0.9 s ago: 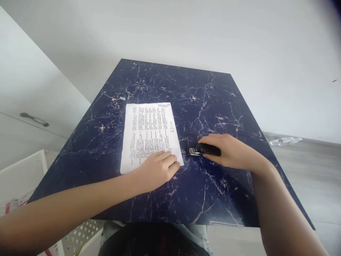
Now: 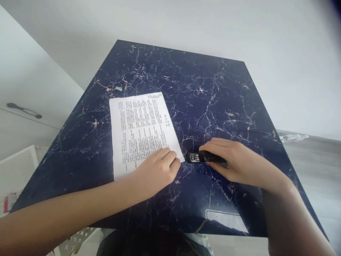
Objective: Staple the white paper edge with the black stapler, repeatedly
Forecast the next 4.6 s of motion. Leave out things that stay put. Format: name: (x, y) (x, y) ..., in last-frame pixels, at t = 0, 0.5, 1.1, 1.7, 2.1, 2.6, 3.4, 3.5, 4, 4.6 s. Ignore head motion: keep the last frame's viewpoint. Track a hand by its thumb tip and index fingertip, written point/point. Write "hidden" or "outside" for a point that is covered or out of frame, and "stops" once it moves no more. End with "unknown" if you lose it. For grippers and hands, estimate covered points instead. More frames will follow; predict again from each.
black stapler: (206, 157) (204, 158) (199, 157) (199, 158) stops
white printed paper sheets: (143, 131) (152, 129) (157, 126) stops
left hand: (171, 163)/(176, 165) (177, 167)/(180, 167) (180, 164)/(180, 167) stops
right hand: (209, 160)/(198, 157) (206, 159)/(194, 158) (200, 141)/(203, 156) (203, 141)/(207, 156) (200, 142)/(206, 156) (199, 142)/(205, 156) (200, 144)/(205, 157) (200, 144)/(205, 157) (201, 143)/(207, 158) (199, 145)/(207, 159)

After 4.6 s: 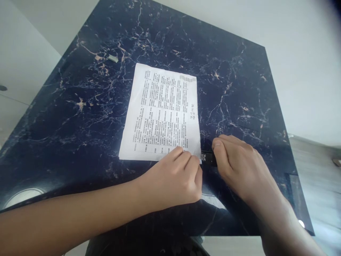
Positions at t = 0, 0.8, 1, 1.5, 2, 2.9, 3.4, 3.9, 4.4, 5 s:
black stapler: (211, 158) (210, 157) (210, 157) (206, 155) (218, 158) (235, 151) (237, 152) (248, 143) (233, 101) (194, 118)
white printed paper sheets: (163, 112) (162, 112) (162, 112) (162, 112) (163, 114) (165, 116) (167, 117) (163, 115) (192, 133) (190, 137)
left hand: (190, 163)/(188, 169) (190, 164)/(188, 170) (190, 163)/(188, 170) (190, 163)/(187, 171) (188, 162)/(188, 165) (189, 162)/(199, 159) (184, 146)/(186, 143) (160, 113)/(164, 106) (189, 148)/(191, 120) (151, 72)/(167, 79)
right hand: (216, 143)/(225, 161) (216, 142)/(224, 159) (215, 142)/(223, 158) (211, 143)/(212, 155) (221, 140)/(220, 157) (237, 161)/(240, 158) (239, 161)/(242, 157) (262, 153)/(257, 145) (235, 116)/(238, 108) (201, 129)/(202, 120)

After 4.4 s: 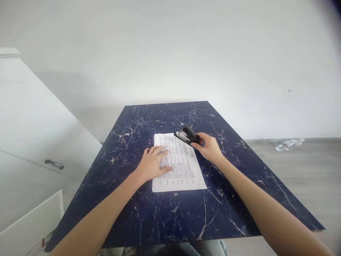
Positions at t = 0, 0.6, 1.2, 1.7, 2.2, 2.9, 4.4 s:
black stapler: (188, 137) (172, 151) (171, 152) (170, 151) (171, 152) (170, 154) (165, 153)
left hand: (173, 169)/(171, 152) (143, 139)/(151, 139) (140, 137)/(152, 138) (143, 138)/(152, 139) (144, 138)/(153, 140) (145, 143)/(157, 143) (165, 166)/(168, 166)
right hand: (193, 144)/(193, 139) (179, 156)/(177, 151) (185, 152)/(183, 154) (183, 152)/(186, 158) (177, 160)/(175, 149) (183, 161)/(170, 160) (172, 172)/(164, 168)

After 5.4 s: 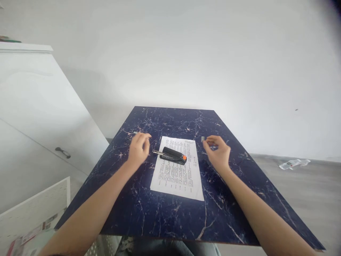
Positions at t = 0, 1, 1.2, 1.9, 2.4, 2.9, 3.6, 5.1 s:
small silver staple strip: hidden (136, 137) (137, 138) (154, 141) (155, 144) (157, 150) stops
small silver staple strip: (203, 139) (217, 142) stops
left hand: (147, 140)/(151, 138) (134, 139)/(137, 137) (134, 139)/(138, 138) (152, 141)/(153, 138) (155, 144)/(155, 142) (157, 152)/(159, 150) (158, 153)/(160, 151) (159, 154)/(160, 152)
right hand: (206, 142)/(207, 139) (219, 142)/(220, 143) stops

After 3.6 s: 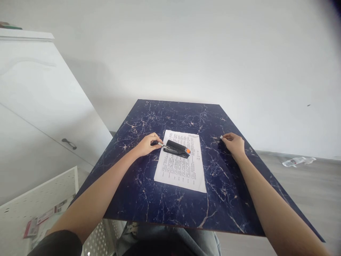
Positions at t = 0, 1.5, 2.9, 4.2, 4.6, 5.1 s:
left hand: (162, 146)/(164, 144) (163, 147)/(164, 145) (158, 146)/(161, 142) (168, 147)/(168, 146) (158, 137)/(160, 134) (164, 143)/(168, 139)
right hand: (223, 139)/(222, 138) (223, 139)/(222, 138) (186, 156)/(186, 146) (186, 155)/(185, 145) (185, 155)/(183, 144) (182, 154)/(181, 147)

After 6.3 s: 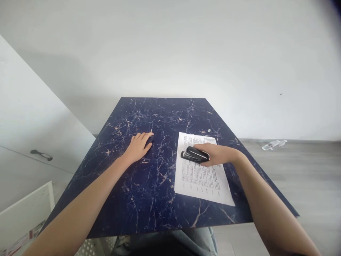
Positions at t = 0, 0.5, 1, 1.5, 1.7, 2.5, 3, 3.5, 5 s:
black stapler: (195, 155) (198, 156) (198, 156) (198, 156) (198, 156) (179, 156) (152, 157) (132, 154) (126, 154)
white printed paper sheets: (201, 166) (203, 165) (203, 165) (203, 165) (203, 165) (181, 169) (151, 165) (130, 165) (127, 166)
small silver staple strip: (209, 130) (209, 130) (209, 130) (209, 130) (209, 130) (209, 130) (207, 131) (205, 132) (126, 131)
left hand: (151, 143)/(154, 135) (151, 143)/(153, 139) (151, 143)/(153, 140) (151, 143)/(153, 140) (151, 143)/(153, 140) (158, 147)/(163, 142) (158, 161)/(158, 156) (132, 153)/(132, 151) (105, 133)/(107, 138)
right hand: (201, 163)/(196, 158) (215, 139)/(213, 139) (221, 129)/(224, 136) (220, 129)/(223, 136) (219, 130)/(223, 136) (194, 161)/(186, 157) (200, 133)/(197, 130) (207, 133)/(206, 130) (126, 160)/(124, 154)

